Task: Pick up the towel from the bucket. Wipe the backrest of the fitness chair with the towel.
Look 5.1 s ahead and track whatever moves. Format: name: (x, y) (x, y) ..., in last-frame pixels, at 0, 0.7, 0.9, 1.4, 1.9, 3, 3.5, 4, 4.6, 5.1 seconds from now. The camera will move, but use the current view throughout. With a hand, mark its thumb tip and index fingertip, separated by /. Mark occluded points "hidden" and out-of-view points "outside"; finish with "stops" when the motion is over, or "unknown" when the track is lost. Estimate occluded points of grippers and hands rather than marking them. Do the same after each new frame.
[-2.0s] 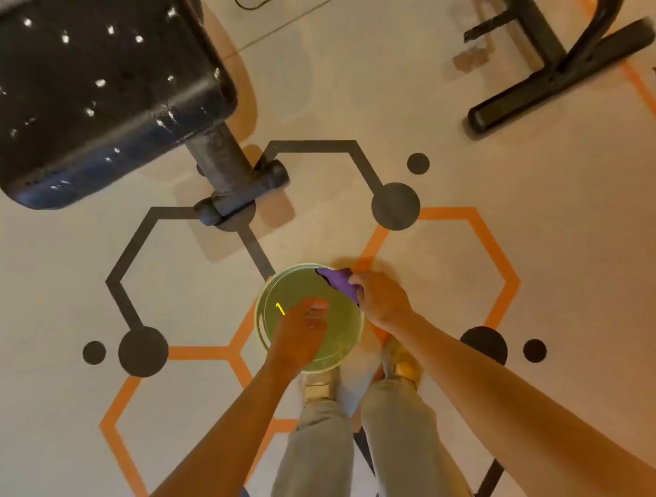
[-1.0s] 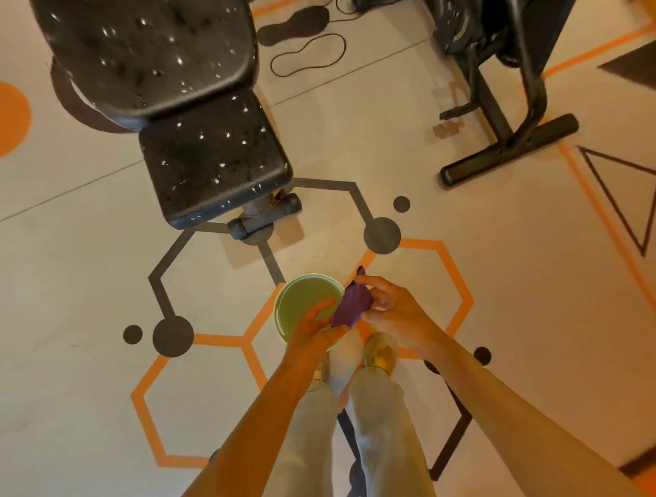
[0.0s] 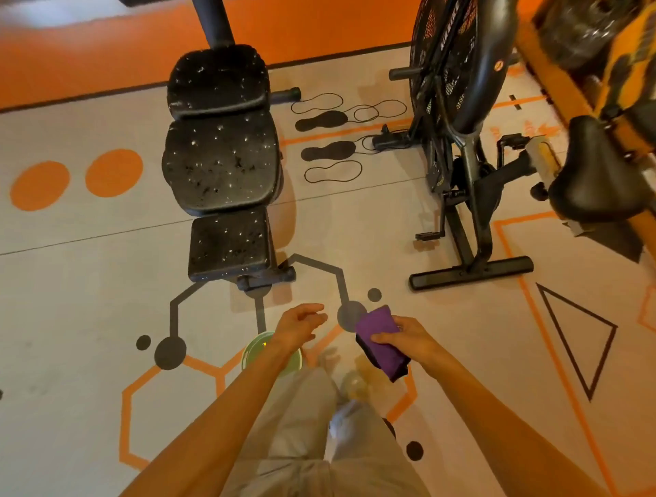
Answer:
purple towel: (382, 342) (433, 226) (429, 194) (360, 65) (279, 28) (242, 48) (241, 51) (236, 47) (231, 52) (228, 56)
left hand: (325, 317)/(325, 308) (284, 222)/(289, 223) (296, 163)/(299, 163) (281, 136)/(284, 131) (236, 66)/(239, 73) (228, 68)/(221, 63) (227, 68)/(220, 66) (227, 69)/(220, 66) (225, 66)/(218, 63) (206, 72)/(197, 70)
right hand: (370, 337)/(375, 327) (434, 216)/(439, 220) (434, 182)/(438, 187) (357, 56)/(360, 59) (279, 18)/(280, 22) (243, 51)/(239, 31) (239, 58)/(237, 51) (237, 50)/(235, 41) (232, 61)/(227, 49) (229, 62)/(223, 53)

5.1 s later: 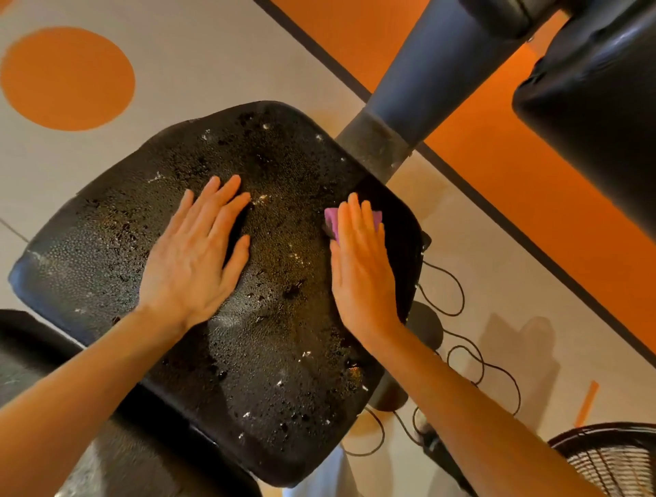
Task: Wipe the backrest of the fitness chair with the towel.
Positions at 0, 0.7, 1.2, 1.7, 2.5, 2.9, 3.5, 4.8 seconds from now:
purple towel: (351, 224) (312, 218) (324, 155) (315, 134) (231, 144) (210, 120) (289, 120) (363, 180)
left hand: (248, 236)/(242, 193) (247, 235)/(241, 192) (247, 235)/(244, 191) (207, 220)/(192, 175) stops
right hand: (337, 241)/(349, 204) (295, 241)/(307, 197) (320, 169)/(334, 135) (303, 145)/(323, 114) (225, 168)/(228, 124) (211, 138)/(209, 99) (288, 112)/(292, 100) (361, 170)/(367, 162)

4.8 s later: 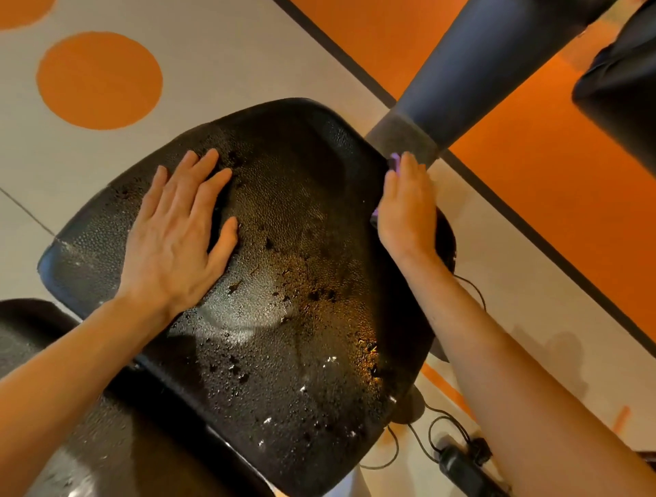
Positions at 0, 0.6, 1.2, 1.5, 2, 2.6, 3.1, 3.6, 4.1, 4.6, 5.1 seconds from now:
purple towel: (393, 179) (346, 260) (394, 240) (376, 327) (390, 315) (350, 319) (285, 325) (299, 234) (281, 198) (160, 247) (222, 158)
left hand: (235, 215)/(221, 169) (269, 321)/(259, 264) (268, 321)/(257, 269) (267, 321)/(257, 267) (266, 321)/(255, 267) (262, 320)/(251, 266) (171, 298)/(137, 242) (171, 297)/(137, 242) (173, 298)/(141, 243) (115, 312)/(77, 250) (114, 311)/(77, 250)
right hand: (392, 168)/(396, 161) (328, 283)/(340, 240) (388, 247)/(403, 212) (364, 342)/(377, 297) (386, 323)/(405, 287) (315, 343)/(342, 296) (268, 362)/(276, 308) (297, 245)/(311, 206) (264, 210)/(290, 172) (149, 283)/(147, 226) (221, 164)/(224, 125)

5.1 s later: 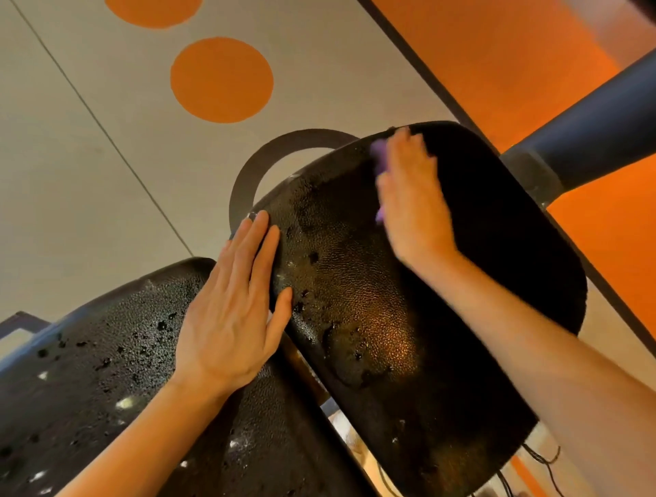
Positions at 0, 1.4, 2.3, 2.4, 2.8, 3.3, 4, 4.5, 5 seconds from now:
purple towel: (387, 167) (299, 183) (258, 220) (290, 284) (301, 308) (354, 378) (355, 359) (392, 387) (410, 403)
left hand: (288, 286)/(267, 226) (252, 340)/(212, 286) (251, 338)/(212, 283) (251, 336)/(211, 281) (253, 339)/(212, 282) (296, 431)/(272, 366) (300, 428)/(275, 366) stops
right hand: (389, 173)/(394, 138) (284, 202)/(279, 159) (254, 254)/(240, 211) (295, 320)/(269, 283) (298, 358)/(273, 326) (359, 422)/(324, 392) (358, 397)/(340, 353) (388, 416)/(375, 367) (405, 418)/(389, 372)

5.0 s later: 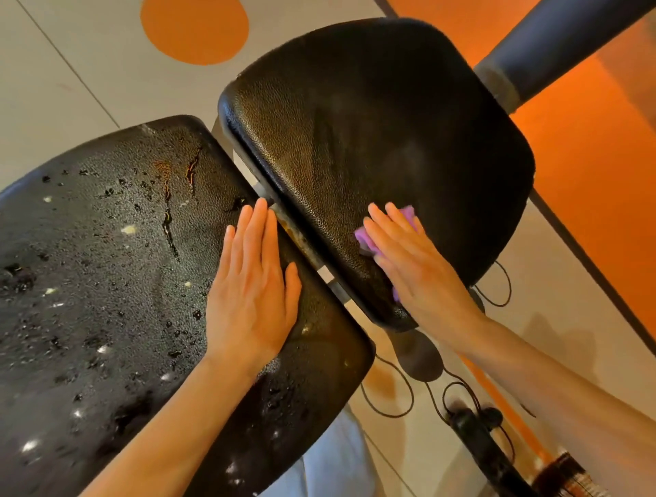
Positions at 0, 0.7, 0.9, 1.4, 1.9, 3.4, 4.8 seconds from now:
purple towel: (385, 236) (400, 300) (412, 176) (432, 210) (419, 279) (464, 309) (518, 221)
left hand: (290, 259)/(263, 208) (292, 264)/(273, 208) (360, 310)/(346, 252) (371, 314)/(359, 259) (375, 306)/(361, 256) (420, 312)/(456, 291) (475, 234)/(494, 216)
right hand: (381, 248)/(367, 214) (407, 331)/(376, 296) (409, 188)/(410, 157) (416, 234)/(425, 199) (401, 302)/(408, 261) (463, 309)/(480, 290) (525, 217)/(524, 198)

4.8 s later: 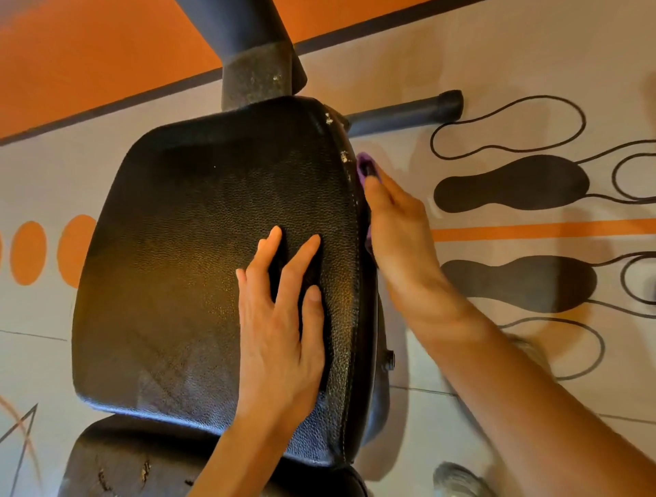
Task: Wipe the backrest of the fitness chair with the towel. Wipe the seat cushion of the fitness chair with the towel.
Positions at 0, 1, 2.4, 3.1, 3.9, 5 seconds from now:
purple towel: (366, 182) (328, 149) (344, 182) (102, 198) (71, 157) (102, 219)
left hand: (312, 286)/(316, 237) (294, 199)/(285, 161) (227, 280)/(215, 243) (78, 355)/(63, 324) (87, 272)/(64, 269) (104, 272)/(90, 268)
right hand: (365, 172)/(342, 157) (329, 161)/(318, 127) (331, 191)/(315, 158) (91, 207)/(90, 186) (67, 164)/(57, 151) (89, 220)/(117, 228)

